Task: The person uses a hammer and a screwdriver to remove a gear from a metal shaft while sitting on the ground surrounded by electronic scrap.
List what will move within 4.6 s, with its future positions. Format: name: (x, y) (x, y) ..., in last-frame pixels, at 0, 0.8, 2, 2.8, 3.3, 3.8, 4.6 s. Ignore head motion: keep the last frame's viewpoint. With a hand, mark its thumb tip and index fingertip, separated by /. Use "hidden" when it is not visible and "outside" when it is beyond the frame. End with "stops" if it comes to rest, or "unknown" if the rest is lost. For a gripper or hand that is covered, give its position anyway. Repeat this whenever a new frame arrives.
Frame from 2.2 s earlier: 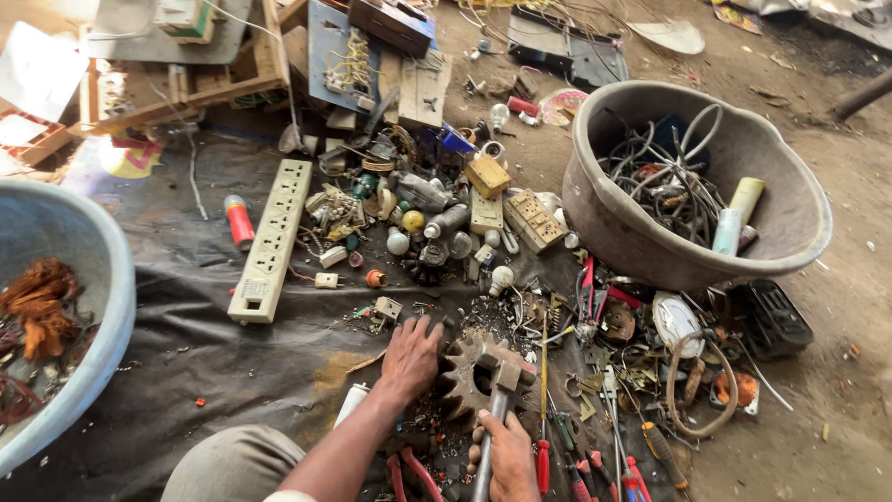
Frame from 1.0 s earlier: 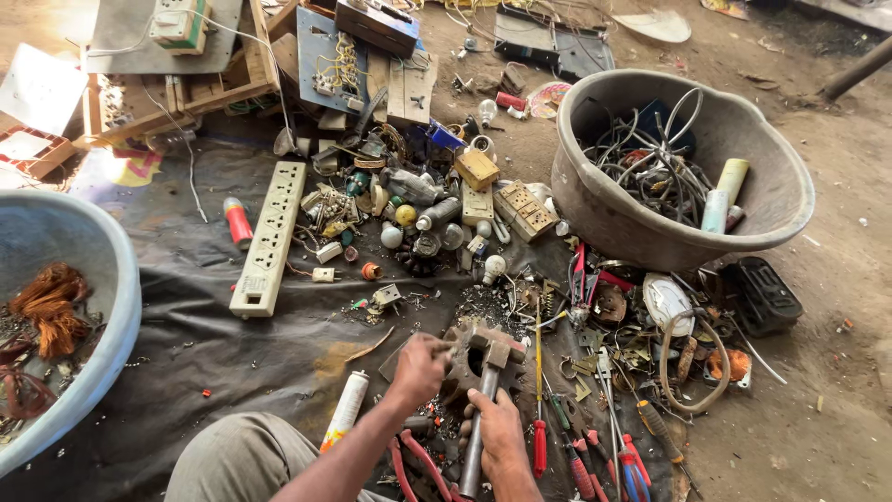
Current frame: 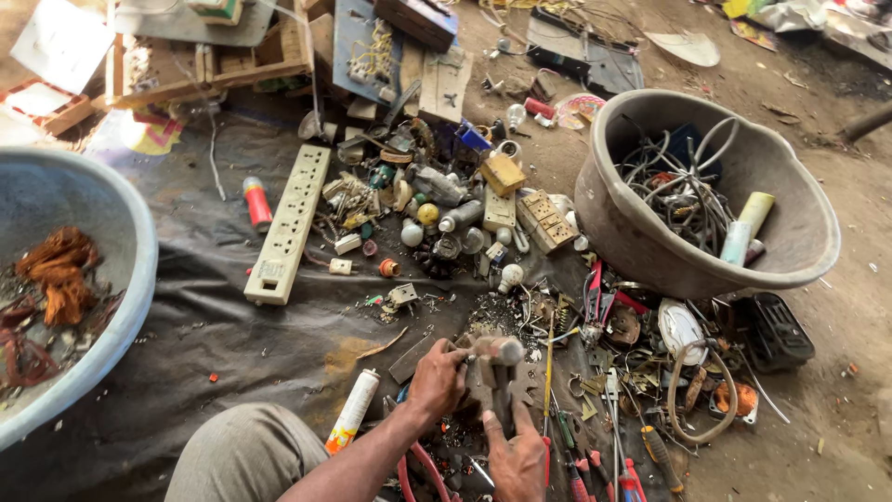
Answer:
metal-handled hammer: (502, 388) (527, 385) (505, 389) (521, 396) (498, 389) (519, 382) (530, 384)
left hand: (463, 362)/(470, 353) (466, 366)/(469, 351) (473, 368)/(474, 358) (469, 369)/(471, 355) (466, 368)/(468, 356) (449, 348)/(452, 340) (446, 338)/(469, 336)
right hand: (489, 412)/(506, 393) (512, 413)/(541, 385) (499, 414)/(525, 389) (505, 417)/(535, 396) (492, 414)/(513, 396) (510, 411)/(527, 393) (526, 418)/(543, 395)

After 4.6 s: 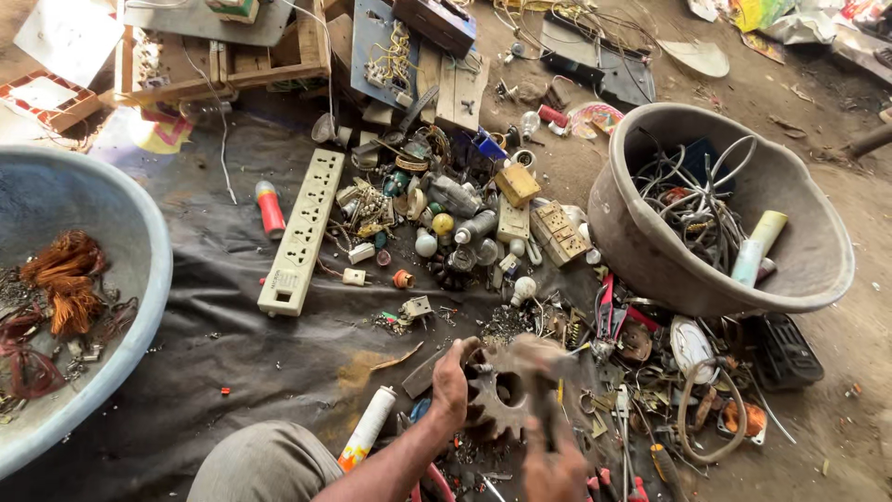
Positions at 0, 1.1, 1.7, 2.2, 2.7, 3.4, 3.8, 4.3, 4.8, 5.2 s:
metal-handled hammer: (541, 392) (510, 393) (545, 400) (526, 390) (513, 389) (540, 390) (526, 390) (528, 389) (534, 391) (526, 399)
left hand: (456, 341)/(478, 339) (442, 338)/(473, 338) (482, 366)/(482, 358) (478, 370)/(480, 341) (479, 374)/(476, 332) (484, 376)/(476, 336) (482, 375)/(479, 335) stops
right hand: (537, 427)/(553, 403) (500, 424)/(519, 404) (529, 426)/(534, 415) (517, 416)/(538, 398) (507, 415)/(531, 397) (535, 430)/(558, 402) (524, 419)/(538, 397) (523, 422)/(535, 400) (526, 427)/(546, 404) (519, 421)/(537, 401)

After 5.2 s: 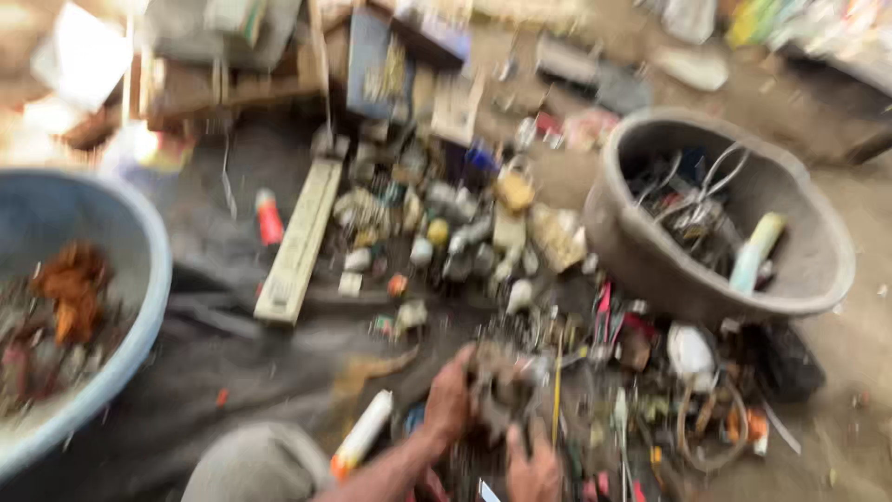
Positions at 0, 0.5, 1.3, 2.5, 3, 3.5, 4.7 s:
metal-handled hammer: (521, 404) (536, 391) (502, 398) (529, 389) (513, 391) (511, 393) (507, 402)
left hand: (471, 382)/(470, 344) (475, 376)/(471, 342) (440, 348)/(463, 346) (460, 283)/(452, 278) (477, 379)/(475, 365) (475, 380)/(475, 366) (475, 386)/(477, 372)
right hand: (515, 427)/(533, 407) (525, 428)/(544, 410) (497, 435)/(520, 411) (522, 420)/(522, 407) (504, 419)/(516, 406) (506, 423)/(523, 406) (512, 427)/(535, 400)

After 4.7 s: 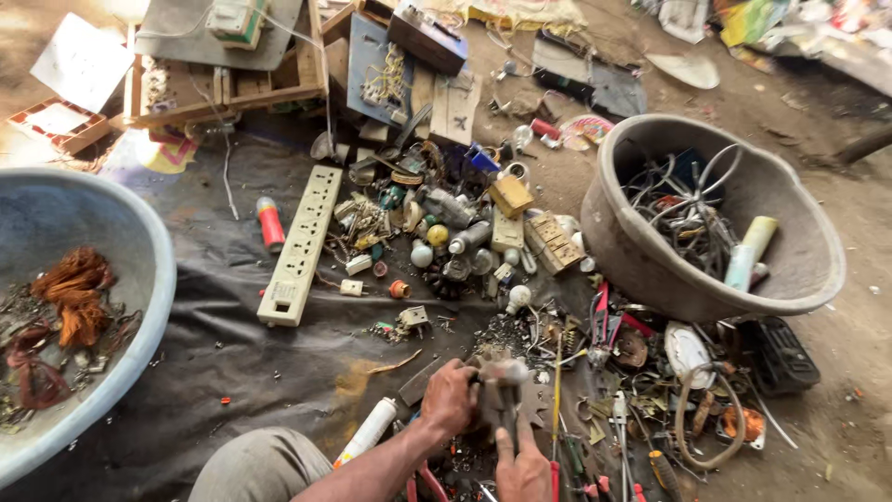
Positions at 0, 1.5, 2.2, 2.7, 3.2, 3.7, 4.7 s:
metal-handled hammer: (507, 402) (585, 419) (544, 401) (540, 391) (518, 396) (575, 408) (530, 398)
left hand: (476, 385)/(479, 372) (440, 352)/(448, 343) (443, 349)/(451, 343) (477, 378)/(480, 369) (470, 380)/(477, 350) (480, 385)/(485, 350) (471, 379)/(475, 373)
right hand: (513, 426)/(535, 400) (551, 447)/(570, 423) (527, 429)/(547, 398) (535, 415)/(529, 407) (512, 424)/(525, 410) (544, 438)/(575, 407) (526, 427)/(530, 414)

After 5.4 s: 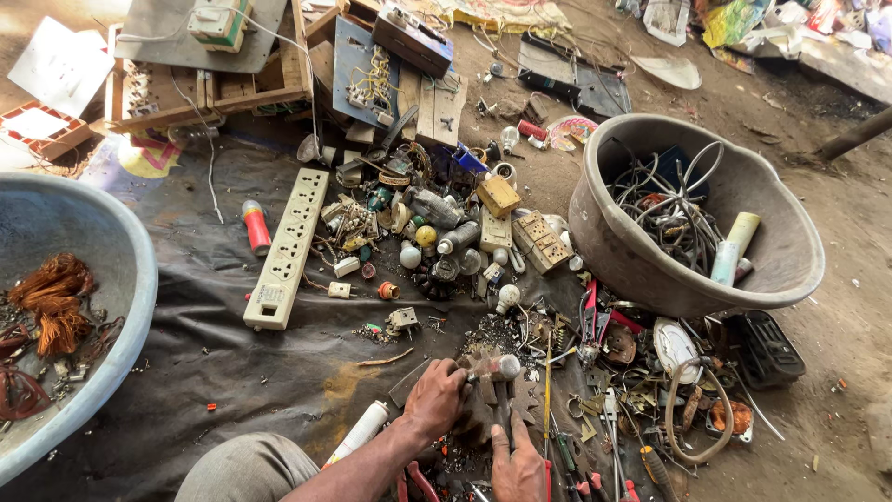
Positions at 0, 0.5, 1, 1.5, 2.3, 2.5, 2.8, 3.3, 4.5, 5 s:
metal-handled hammer: (500, 399) (519, 398) (500, 400) (559, 390) (504, 394) (541, 394) (674, 463) (663, 387) (520, 403) (520, 403)
small metal bulb cap: (470, 375) (476, 375) (474, 376) (471, 376) hidden hidden hidden hidden (498, 403) (478, 414)
left hand: (463, 383)/(466, 374) (468, 381)/(470, 372) (461, 382)/(469, 372) (459, 382)/(461, 373) (409, 304)/(416, 325) (412, 313)/(418, 318) (413, 312)/(421, 328) (412, 318)/(419, 326) (497, 406)/(501, 395) (472, 405)/(479, 410)
right hand: (497, 425)/(517, 408) (512, 428)/(533, 396) (505, 433)/(525, 409) (544, 430)/(559, 401) (497, 435)/(516, 412) (535, 437)/(542, 414) (525, 444)/(541, 428) (547, 443)/(553, 429) (507, 407)/(495, 398) (482, 422)/(473, 409)

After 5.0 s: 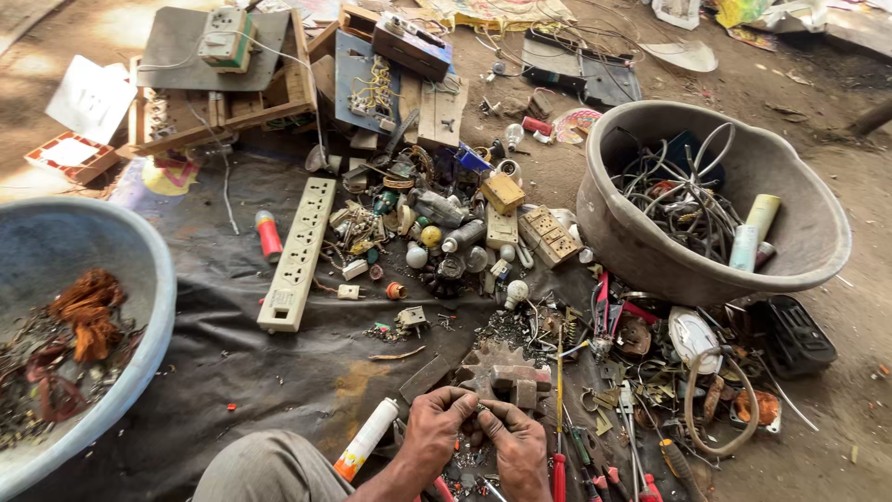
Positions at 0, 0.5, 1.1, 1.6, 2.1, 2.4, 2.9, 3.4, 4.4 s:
metal-handled hammer: (520, 395) (521, 402) (532, 386) (534, 382) (522, 388) (510, 399) (513, 396) (517, 388) (564, 410)
small metal bulb cap: (478, 406) (470, 372) (476, 374) (473, 379) (478, 378) (470, 380) (477, 377) stops
left hand: (471, 397)/(479, 402) (471, 373)/(475, 370) (471, 381)/(468, 371) stops
right hand: (482, 413)/(474, 401) (530, 417)/(548, 404) (525, 421)/(543, 394) (529, 421)/(552, 392) (513, 417)/(535, 401) (509, 438)/(529, 412) (512, 436)/(533, 413) (516, 422)/(538, 394) (509, 431)/(534, 404)

